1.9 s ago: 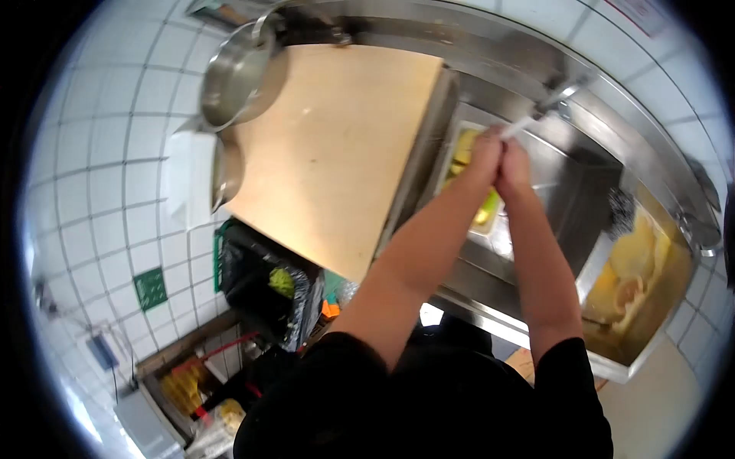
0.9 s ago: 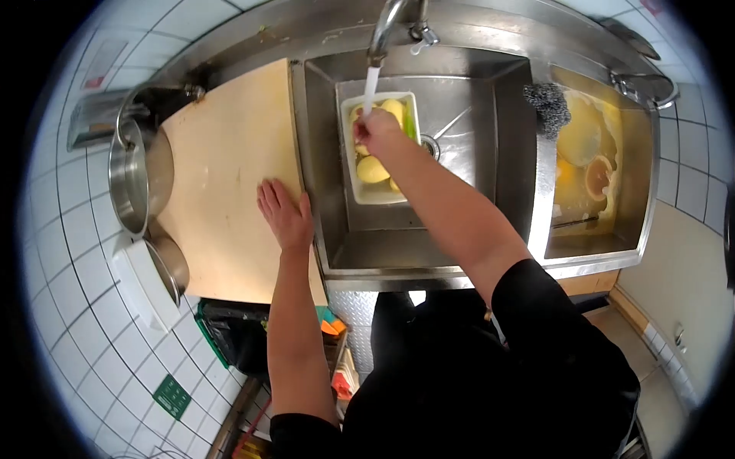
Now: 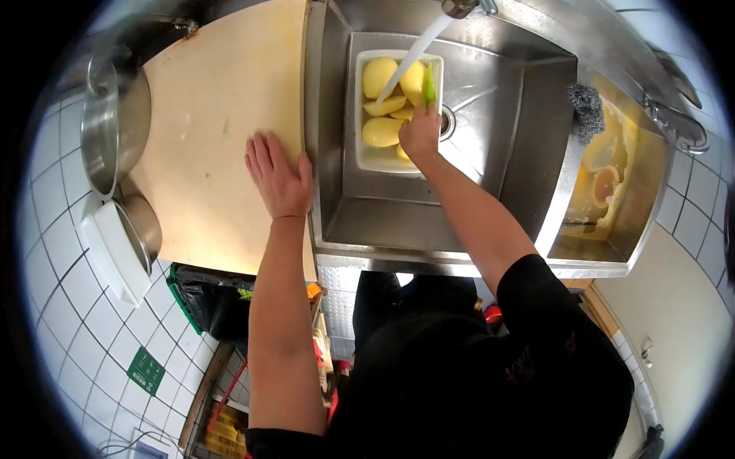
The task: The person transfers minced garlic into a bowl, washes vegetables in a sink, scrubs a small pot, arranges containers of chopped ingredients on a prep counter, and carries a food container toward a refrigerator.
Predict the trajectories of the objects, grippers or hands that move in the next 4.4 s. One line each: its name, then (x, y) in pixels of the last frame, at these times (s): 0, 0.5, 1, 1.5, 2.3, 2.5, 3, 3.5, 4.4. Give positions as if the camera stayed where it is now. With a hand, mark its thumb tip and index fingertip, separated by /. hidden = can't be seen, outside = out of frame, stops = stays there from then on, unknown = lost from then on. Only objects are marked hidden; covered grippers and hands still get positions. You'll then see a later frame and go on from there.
right hand: (408, 123)/(420, 100) (397, 136)/(389, 118) (396, 146)/(372, 131) (445, 98)/(438, 87) (439, 59)/(458, 48) (479, 23)/(493, 6) (490, 13)/(493, 3) (485, 5)/(486, 1) (480, 16)/outside

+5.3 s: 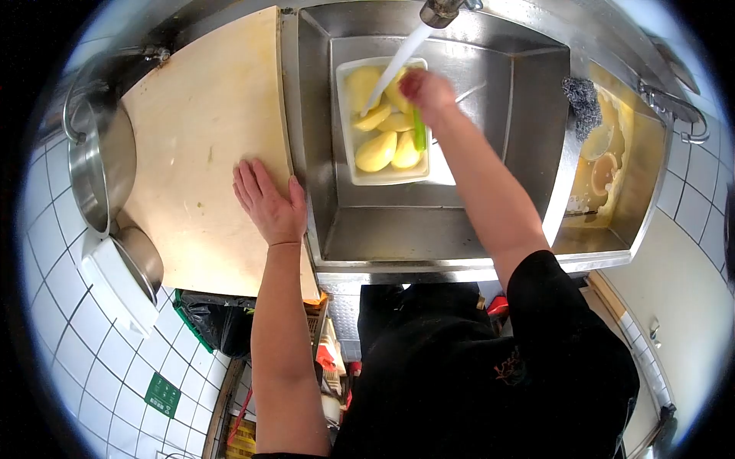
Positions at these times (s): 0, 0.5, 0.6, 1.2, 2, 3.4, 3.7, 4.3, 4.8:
long green vegetable stalk: (419, 124) (419, 124) (419, 124) (414, 104) (415, 109) stops
right hand: (415, 70)/(408, 71) (362, 106)/(360, 104) (363, 106)/(363, 103) (401, 124)/(411, 97) (394, 127)/(395, 122) (488, 50)/(498, 35) (467, 23)/(472, 2) (459, 23)/(459, 4) (457, 20)/(457, 3)

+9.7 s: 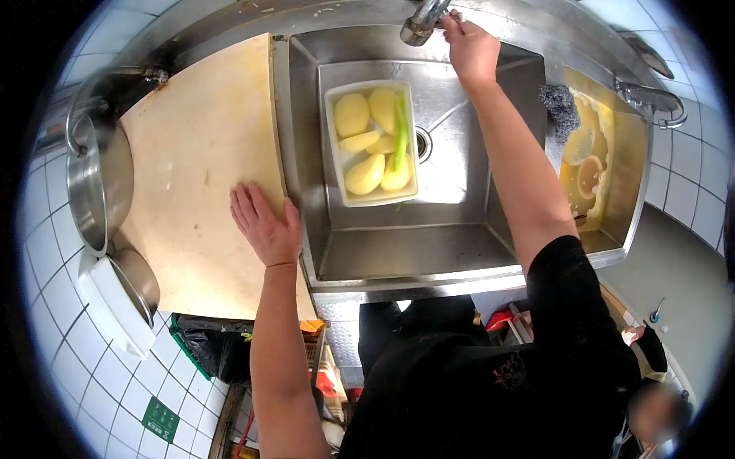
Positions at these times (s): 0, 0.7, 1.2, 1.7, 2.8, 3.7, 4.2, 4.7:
metal faucet handle: (454, 17) (447, 19) (446, 17) (453, 17) (439, 4) (455, 14) stops
right hand: (445, 22)/(450, 18) (440, 21)/(445, 13) (442, 28)/(445, 11) (441, 18)/(449, 12) (426, 0)/outside (468, 38)/(481, 22) (376, 91)/(375, 80) (395, 95)/(403, 90)

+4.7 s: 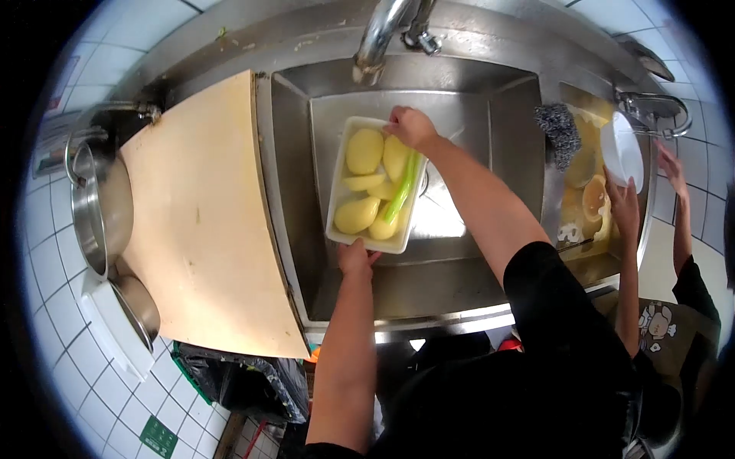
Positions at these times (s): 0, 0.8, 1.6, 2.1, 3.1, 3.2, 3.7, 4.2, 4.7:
white rectangular plastic tub: (374, 185) (419, 230) (330, 419) outside outside outside outside outside outside
left hand: (362, 237)/(357, 229) (354, 298)/(354, 288) (326, 450)/(324, 440) outside outside outside outside outside outside
right hand: (385, 129)/(395, 123) (492, 167)/(503, 165) (323, 384)/(335, 368) (330, 451)/(331, 446) outside outside outside outside outside

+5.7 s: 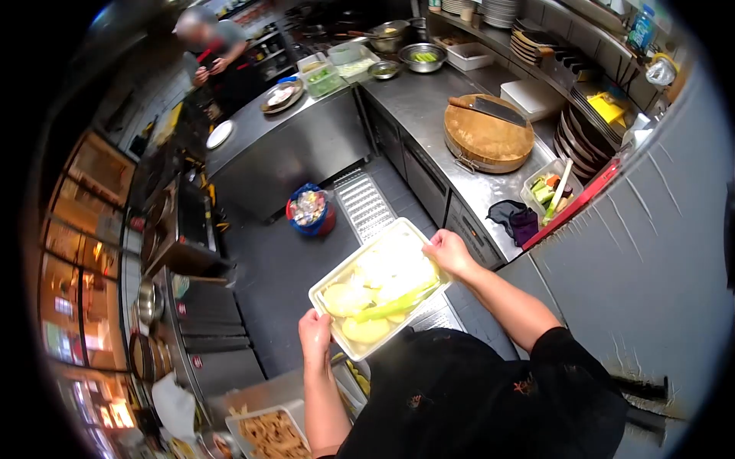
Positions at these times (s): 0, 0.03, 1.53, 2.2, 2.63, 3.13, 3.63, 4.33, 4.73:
white rectangular plastic tub: (380, 288) (376, 277) (410, 82) (424, 80) (420, 78) stops
left hand: (328, 317)/(332, 316) (324, 304)/(328, 303) (382, 81)/(384, 83) (396, 78)/(399, 81) stops
right hand: (424, 248)/(433, 249) (421, 238)/(430, 240) (442, 79)/(445, 83) (455, 80)/(458, 83) (419, 57)/(428, 49) (423, 58)/(426, 56) (419, 57)/(415, 51) (420, 56)/(425, 54) (420, 62)/(424, 61)

